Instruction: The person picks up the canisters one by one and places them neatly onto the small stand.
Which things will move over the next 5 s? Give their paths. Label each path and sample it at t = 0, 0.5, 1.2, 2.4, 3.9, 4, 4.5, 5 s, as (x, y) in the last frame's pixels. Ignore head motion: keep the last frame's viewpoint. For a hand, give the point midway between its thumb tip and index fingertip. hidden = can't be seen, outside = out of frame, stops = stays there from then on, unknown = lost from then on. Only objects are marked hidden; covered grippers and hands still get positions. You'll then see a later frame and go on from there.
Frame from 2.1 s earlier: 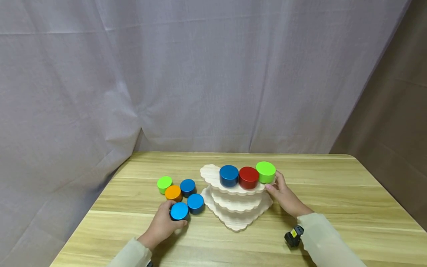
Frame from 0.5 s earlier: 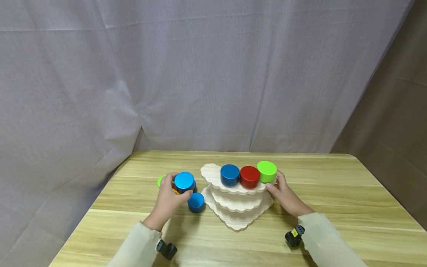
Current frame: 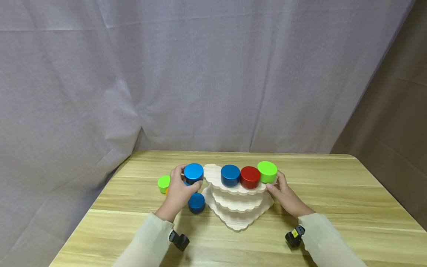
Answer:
blue round canister: (193, 174) (204, 169) (209, 168) stops
left hand: (202, 173) (212, 169) (219, 168) (214, 167) (183, 187) stops

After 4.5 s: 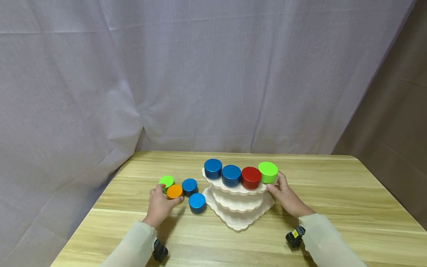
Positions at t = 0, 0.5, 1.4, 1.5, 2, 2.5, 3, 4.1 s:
orange round canister: (175, 194) (175, 193) (176, 193) (176, 193) (173, 192) (170, 187) (177, 187) (201, 194)
left hand: (182, 190) (185, 190) (185, 192) (185, 192) (183, 190) (180, 186) (187, 185) (212, 193)

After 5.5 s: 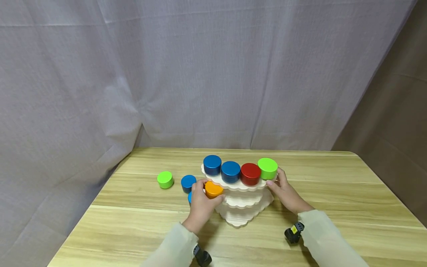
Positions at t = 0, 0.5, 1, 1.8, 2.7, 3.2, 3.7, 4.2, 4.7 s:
left hand: (225, 188) (226, 187) (226, 188) (207, 188) (205, 195) stops

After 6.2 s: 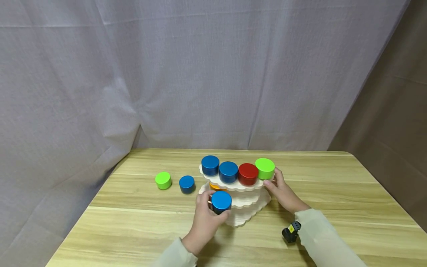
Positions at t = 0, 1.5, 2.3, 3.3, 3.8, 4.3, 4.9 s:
blue round canister: (222, 202) (239, 200) (245, 195) stops
left hand: (231, 201) (247, 199) (246, 197) (232, 201) (202, 192) (179, 180) (170, 178)

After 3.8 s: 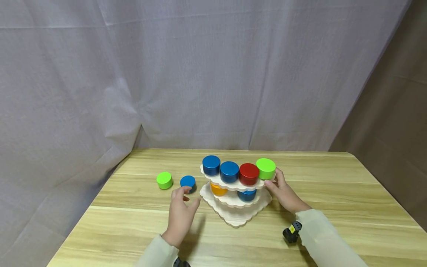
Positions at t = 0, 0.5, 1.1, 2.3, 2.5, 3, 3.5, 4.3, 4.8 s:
lime green round canister: (164, 180) (164, 180) (164, 180) (164, 179) (164, 179) (161, 178) (160, 178) (172, 182) (181, 187)
left hand: (203, 192) (180, 180) (171, 178) (173, 179) (173, 179) (170, 177) (169, 177) (180, 182) (190, 187)

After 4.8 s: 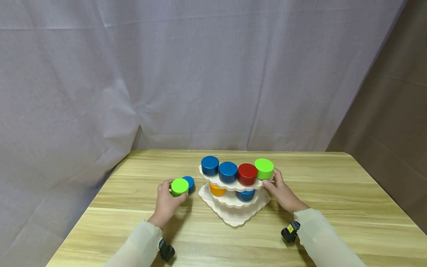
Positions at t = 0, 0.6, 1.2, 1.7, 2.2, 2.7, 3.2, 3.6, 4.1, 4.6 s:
lime green round canister: (179, 188) (190, 195) (200, 198) (205, 198) (208, 196) stops
left hand: (189, 187) (199, 194) (209, 198) (214, 198) (218, 195) (219, 195) (219, 195) (215, 194) (200, 188) (189, 182)

